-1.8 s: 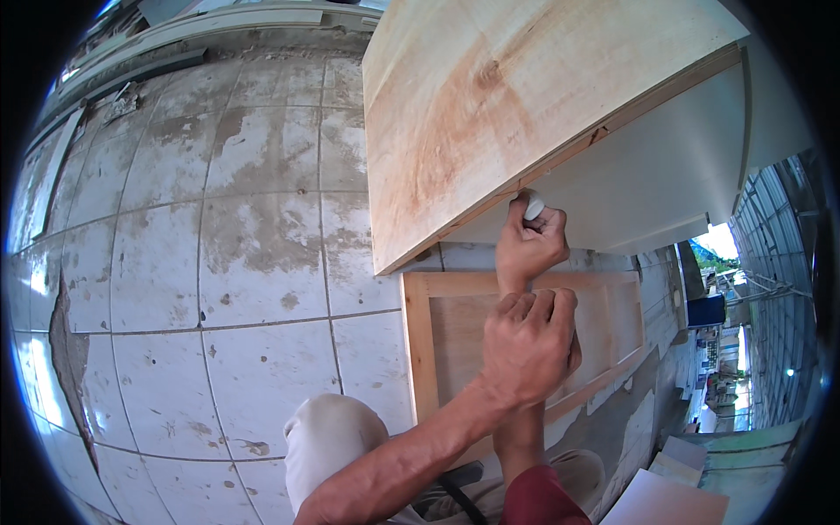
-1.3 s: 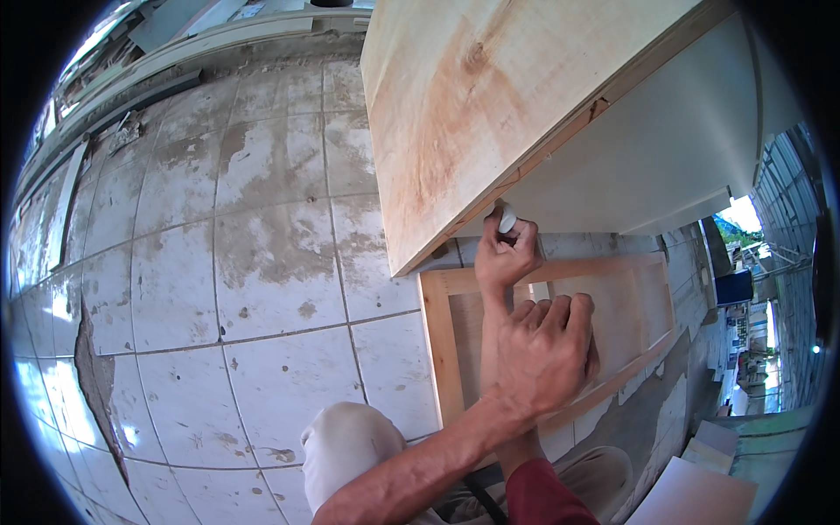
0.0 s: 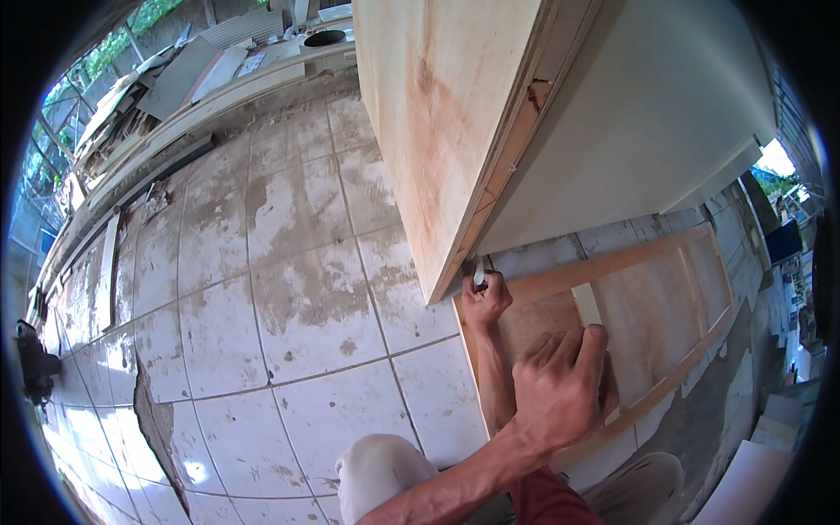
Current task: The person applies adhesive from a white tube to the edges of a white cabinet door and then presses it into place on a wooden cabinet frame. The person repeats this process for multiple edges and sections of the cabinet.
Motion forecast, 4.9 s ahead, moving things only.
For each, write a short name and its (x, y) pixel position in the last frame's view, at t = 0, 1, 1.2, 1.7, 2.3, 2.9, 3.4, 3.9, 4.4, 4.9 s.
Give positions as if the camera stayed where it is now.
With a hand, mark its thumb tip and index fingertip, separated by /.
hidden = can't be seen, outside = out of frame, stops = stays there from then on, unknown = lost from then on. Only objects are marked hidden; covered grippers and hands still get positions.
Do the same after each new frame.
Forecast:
small white adhesive tube: (479, 273) (601, 353) (602, 337) (601, 349) (620, 342) (644, 370) (735, 447) hidden hidden hidden
long wood-framed plywood panel: (637, 312) (637, 312) (637, 312) (637, 312) (637, 312) (657, 317) (697, 287) (696, 239) (681, 226) (670, 220)
left hand: (588, 356)/(596, 349) (586, 357)/(577, 334) (606, 366)/(594, 330) (610, 362)/(600, 347) (629, 356)/(617, 342) (650, 381)/(646, 366) (738, 454)/(734, 432) unknown
right hand: (477, 272)/(483, 281) (604, 360)/(600, 349) (601, 352)/(593, 335) (591, 362)/(585, 352) (572, 424)/(588, 443) (594, 432)/(601, 433) (668, 375)/(669, 387) (675, 257)/(682, 286) (648, 196)/(661, 229) (645, 324)/(645, 345)

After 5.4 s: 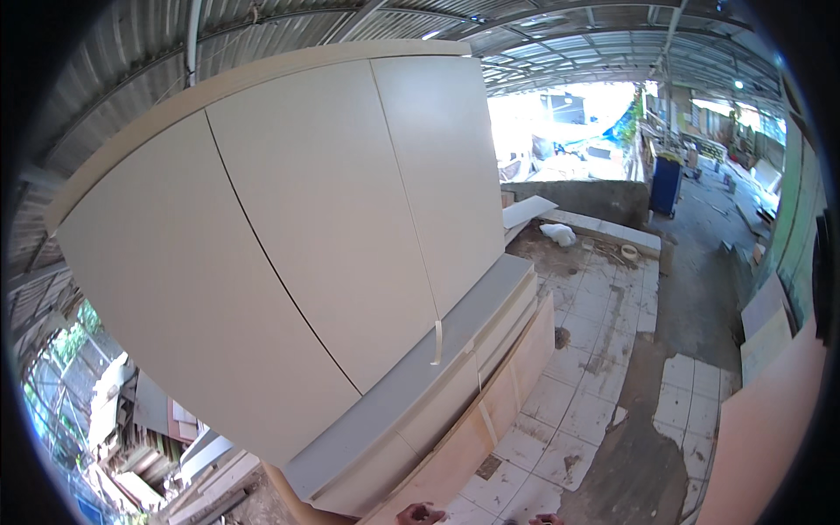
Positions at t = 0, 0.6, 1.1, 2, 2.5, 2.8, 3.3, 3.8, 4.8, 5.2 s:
small white adhesive tube: hidden (504, 460) (508, 408) (523, 339) (532, 337) (549, 319) (577, 271) (593, 295) (596, 246) (601, 250)
white cabinet door: (446, 171) (446, 171) (446, 171) (446, 171) (446, 171) (446, 171) (446, 171) (424, 171) (502, 150) (478, 161)
left hand: (440, 511)/(434, 502) (506, 460)/(494, 453) (495, 421)/(482, 409) (207, 114)/(198, 121) (356, 68)/(342, 57) (408, 52)/(382, 44) (400, 61)/(371, 57) (411, 47)/(378, 44) outside/(522, 28) (500, 86)/(520, 92)
right hand: (534, 519)/(534, 516) (516, 474)/(510, 456) (516, 416)/(511, 403) (528, 340)/(523, 343) (539, 338)/(537, 342) (557, 319)/(548, 320) (583, 271)/(581, 275) (598, 296)/(595, 298) (600, 245)/(596, 248) (607, 248)/(604, 251)

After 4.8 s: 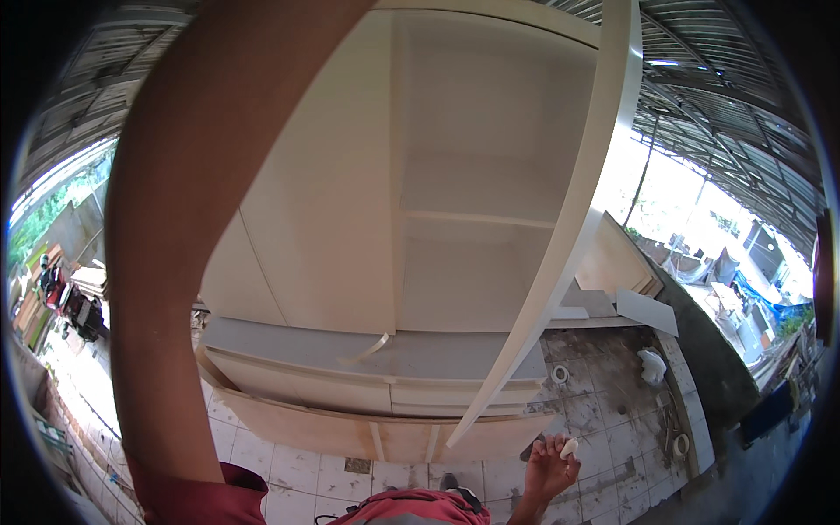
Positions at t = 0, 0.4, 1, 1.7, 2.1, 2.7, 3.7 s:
small white adhesive tube: (570, 448) (579, 454) (632, 391) (630, 314) (654, 188) (643, 65) (626, 56)
white cabinet door: (577, 223) (560, 217) (423, 169) (391, 159) (335, 180) (333, 201) (346, 190)
right hand: (574, 453)/(568, 448) (587, 460)/(580, 458) (636, 397)/(632, 395) (636, 316)/(631, 316) (655, 190)/(649, 190) (649, 65)/(642, 70) (639, 48)/(634, 58)

